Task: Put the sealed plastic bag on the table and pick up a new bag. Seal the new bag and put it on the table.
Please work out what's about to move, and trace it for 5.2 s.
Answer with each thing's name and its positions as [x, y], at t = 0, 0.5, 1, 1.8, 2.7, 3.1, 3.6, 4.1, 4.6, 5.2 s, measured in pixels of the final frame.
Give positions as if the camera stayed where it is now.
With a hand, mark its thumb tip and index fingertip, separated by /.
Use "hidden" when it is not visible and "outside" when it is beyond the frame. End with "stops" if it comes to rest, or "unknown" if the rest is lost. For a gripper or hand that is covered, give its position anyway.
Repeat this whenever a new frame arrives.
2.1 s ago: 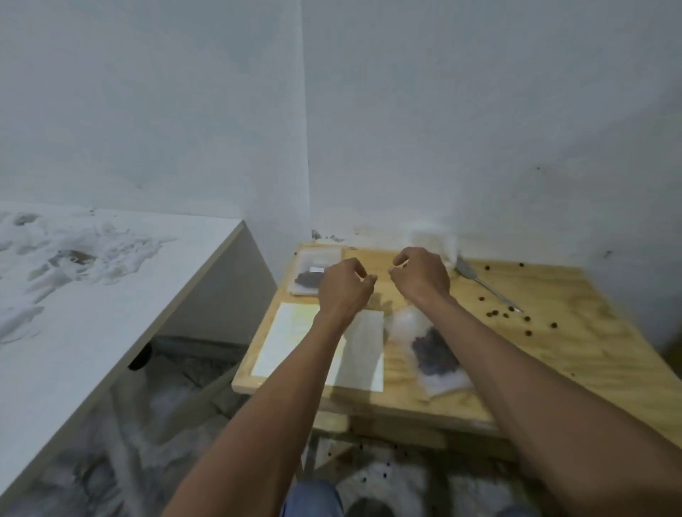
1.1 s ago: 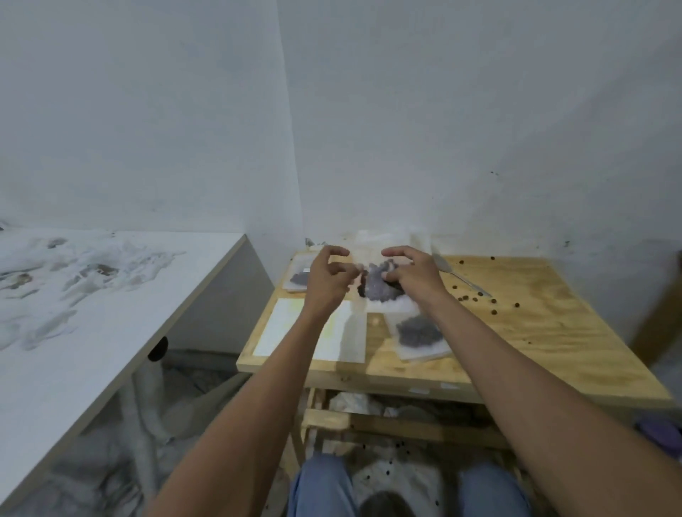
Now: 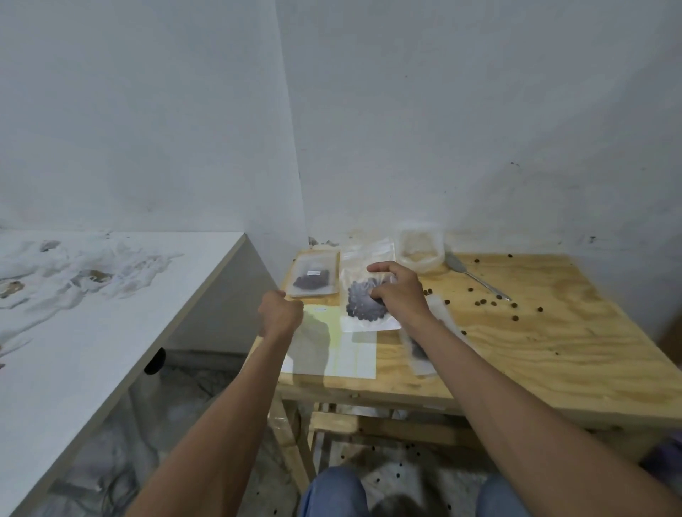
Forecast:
clear pouch of dark beans: [369, 290] [373, 287] [376, 284] [313, 272] stops
clear pouch of dark beans: [423, 346] [423, 346] [423, 346] [423, 346] [423, 346] [430, 337] [416, 306] [348, 299] [348, 303] [360, 300]
small white sticker label: hidden [364, 277] [374, 273] [309, 262] [309, 268] stops
left hand: [295, 308]/[283, 295] [357, 279]/[347, 264] [368, 279]/[370, 274] [303, 265]/[295, 260] [374, 284]/[366, 284] [417, 333]/[403, 315] [397, 299]/[385, 288] [281, 328]/[273, 301] [288, 325]/[276, 305] [348, 291]/[333, 271]
right hand: [377, 296]/[367, 271] [373, 281]/[373, 268] [379, 274]/[378, 267] [315, 272]/[320, 256] [391, 277]/[391, 270] [438, 329]/[444, 325] [422, 302]/[413, 288] [359, 292]/[351, 274] [359, 295]/[352, 279] [355, 287]/[356, 277]

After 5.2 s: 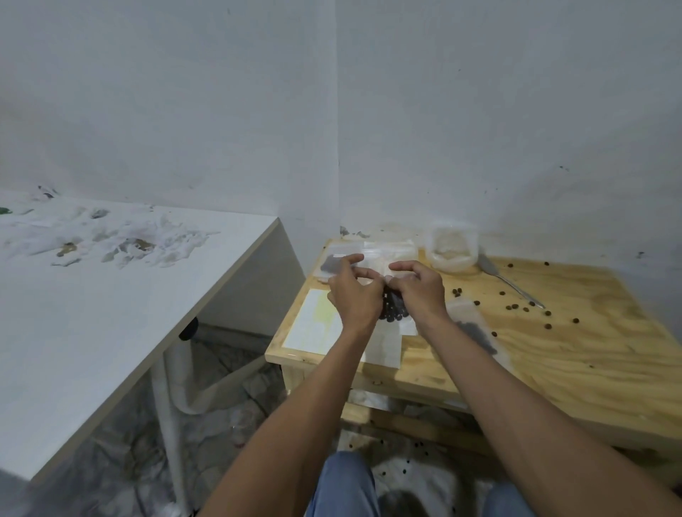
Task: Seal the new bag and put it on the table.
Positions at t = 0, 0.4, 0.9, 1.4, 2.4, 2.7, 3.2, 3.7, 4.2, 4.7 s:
clear pouch of dark beans: [391, 290] [392, 294] [358, 268] [345, 261] stops
clear pouch of dark beans: [474, 334] [474, 334] [474, 334] [474, 334] [461, 338] [459, 311] [420, 274] [414, 279] [420, 284] [424, 283]
small white sticker label: [385, 277] [391, 279] [356, 257] [345, 251] stops
small white sticker label: hidden hidden hidden hidden hidden hidden hidden hidden [353, 292] [421, 281]
left hand: [380, 280]/[367, 258] [380, 288]/[388, 281] [349, 263]/[343, 251] [332, 253]/[328, 252] [447, 326]/[422, 302] [428, 305]/[420, 282] [334, 297]/[327, 274] [342, 293]/[335, 273] [344, 292]/[338, 274] [409, 278]/[395, 256]
right hand: [387, 277]/[389, 267] [392, 283]/[392, 274] [365, 262]/[368, 250] [350, 256]/[356, 249] [474, 330]/[482, 335] [476, 308]/[477, 299] [433, 270]/[427, 254] [422, 273]/[418, 260] [427, 275]/[426, 265] [427, 273]/[427, 263]

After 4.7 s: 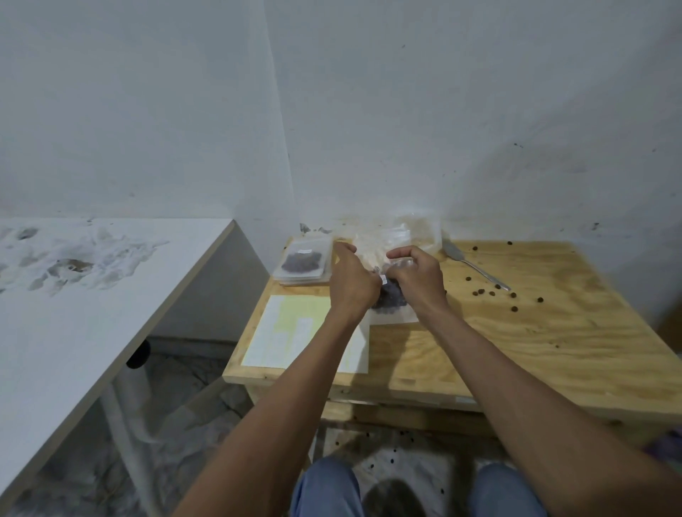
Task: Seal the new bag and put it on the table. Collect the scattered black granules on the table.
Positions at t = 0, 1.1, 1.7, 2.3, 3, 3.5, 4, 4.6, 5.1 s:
clear pouch of dark beans: [388, 279] [334, 253] [306, 260] stops
small white sticker label: [383, 278] [330, 244] [302, 250] stops
open crumpled translucent plastic bag: [421, 233] [421, 233] [421, 233] [421, 233] [421, 233] [421, 233] [408, 237] [405, 235] [402, 243]
left hand: [371, 275]/[355, 253] [321, 250]/[319, 242] [290, 250]/[289, 251] [376, 290]/[360, 273] [386, 305]/[350, 273] stops
right hand: [389, 269]/[388, 258] [339, 245]/[349, 232] [310, 252]/[315, 245] [391, 255]/[385, 254] [351, 265]/[356, 258] [384, 248]/[377, 259] [399, 257]/[404, 270] [394, 256]/[401, 266] [441, 260]/[437, 255]

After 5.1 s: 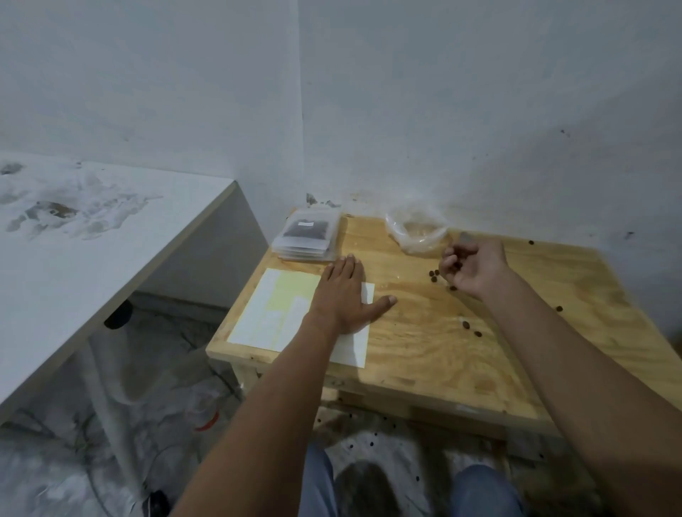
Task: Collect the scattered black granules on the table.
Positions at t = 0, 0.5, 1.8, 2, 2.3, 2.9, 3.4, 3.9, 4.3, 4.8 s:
left hand: [391, 295]/[355, 256] [424, 301]/[381, 259] [424, 299]/[381, 258] [424, 299]/[381, 258] [423, 298]/[381, 257] [425, 298]/[382, 258] [423, 298]/[381, 258] [426, 299]/[383, 263] [461, 338]/[411, 279] [464, 357]/[415, 281]
right hand: [458, 253]/[454, 246] [432, 275]/[443, 283] [425, 267]/[432, 282] [450, 251]/[439, 260] [443, 251]/[437, 253] [459, 246]/[446, 249] [450, 285]/[455, 287] [492, 287]/[479, 282] [485, 311]/[492, 329] [478, 326]/[481, 334]

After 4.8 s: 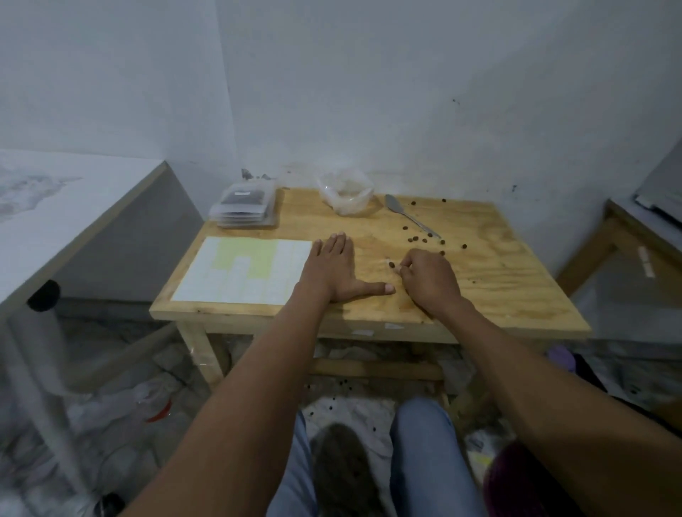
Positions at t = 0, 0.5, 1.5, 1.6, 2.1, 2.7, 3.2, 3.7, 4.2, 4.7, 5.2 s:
right hand: [401, 262]/[404, 270] [417, 241]/[409, 245] [442, 230]/[433, 238] [445, 231]/[442, 248] [441, 245]/[447, 253] [432, 219]/[431, 227] [410, 235]/[411, 238] [400, 235]/[405, 241] [432, 216]/[426, 215] [414, 227]/[421, 235] [428, 215]/[421, 216]

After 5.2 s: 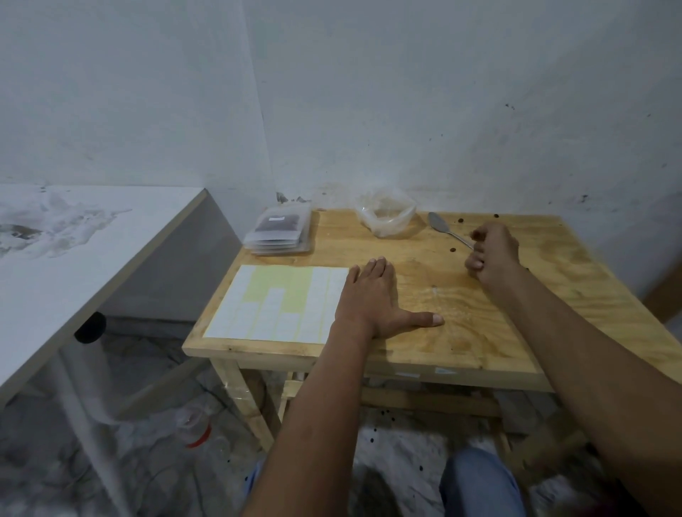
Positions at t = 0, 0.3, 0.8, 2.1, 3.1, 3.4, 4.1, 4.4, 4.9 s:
right hand: [480, 236]/[472, 238] [470, 233]/[464, 234] [447, 247]/[454, 249] [478, 253]/[485, 267] [486, 239]/[492, 262] [482, 254]/[487, 254] [521, 249]/[520, 255] [509, 252]/[521, 273] [505, 259]/[506, 268]

